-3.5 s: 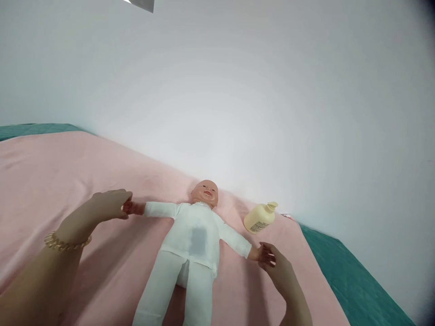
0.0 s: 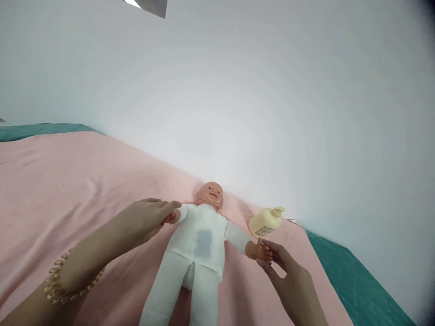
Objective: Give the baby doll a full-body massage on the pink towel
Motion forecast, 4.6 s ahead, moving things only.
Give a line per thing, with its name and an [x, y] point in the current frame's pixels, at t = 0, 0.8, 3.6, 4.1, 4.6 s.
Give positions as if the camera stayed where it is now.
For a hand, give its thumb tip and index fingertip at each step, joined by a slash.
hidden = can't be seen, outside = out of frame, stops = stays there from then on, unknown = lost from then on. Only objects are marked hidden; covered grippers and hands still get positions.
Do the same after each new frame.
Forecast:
left hand: [159, 218]/[169, 221] [192, 252]/[213, 233] [127, 221]/[127, 219] [127, 222]/[127, 221] [132, 222]/[134, 212]
right hand: [263, 255]/[262, 246] [212, 259]/[203, 253] unknown

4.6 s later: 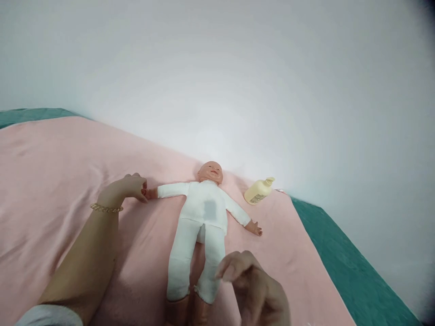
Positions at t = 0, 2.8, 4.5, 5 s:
left hand: [145, 200]/[144, 192] [196, 163]/[191, 169] unknown
right hand: outside/[246, 320] [235, 178]/[230, 177] [242, 244]/[243, 238] [267, 207]/[263, 203]

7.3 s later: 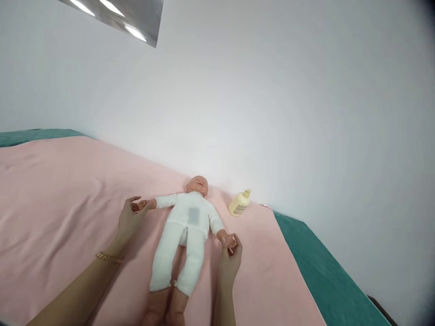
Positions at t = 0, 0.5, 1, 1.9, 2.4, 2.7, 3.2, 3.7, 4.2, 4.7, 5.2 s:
left hand: [150, 203]/[139, 199] [159, 225]/[151, 231] [148, 208]/[136, 197] [181, 171]/[181, 174] [185, 179]/[181, 185] [180, 175]/[179, 178] [172, 179]/[163, 170] [155, 205]/[143, 193] [155, 223]/[154, 226] [156, 228]/[153, 227] [154, 222]/[155, 220]
right hand: [226, 238]/[231, 235] [214, 244]/[212, 245] [231, 234]/[234, 231] [224, 187]/[221, 187] [206, 188]/[205, 186] [210, 187]/[208, 186] [230, 196]/[236, 195] unknown

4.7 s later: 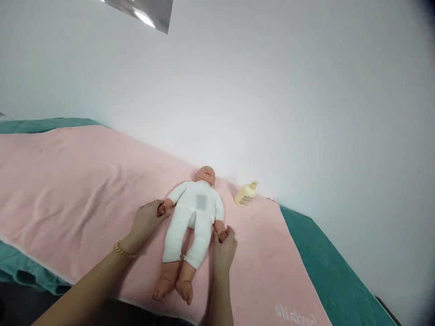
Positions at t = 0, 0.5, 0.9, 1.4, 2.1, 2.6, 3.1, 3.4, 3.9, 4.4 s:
left hand: [168, 210]/[165, 209] [166, 205]/[166, 204] [165, 205]/[162, 198] [164, 198]/[158, 190] [184, 164]/[179, 160] [193, 165]/[193, 167] [190, 165]/[190, 165] [185, 164]/[182, 160] [170, 179]/[162, 170] [166, 212]/[167, 212]

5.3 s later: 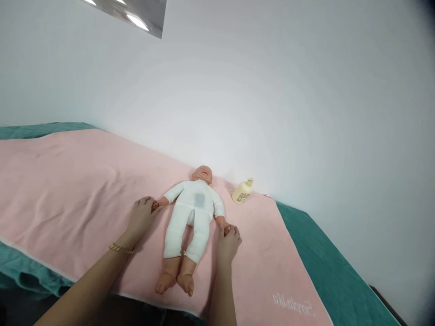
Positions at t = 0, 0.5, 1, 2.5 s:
left hand: [160, 206]/[158, 206] [155, 183]/[152, 186] [150, 181]/[151, 179] [151, 182]/[152, 179]
right hand: [224, 225]/[227, 224] [240, 212]/[239, 212] stops

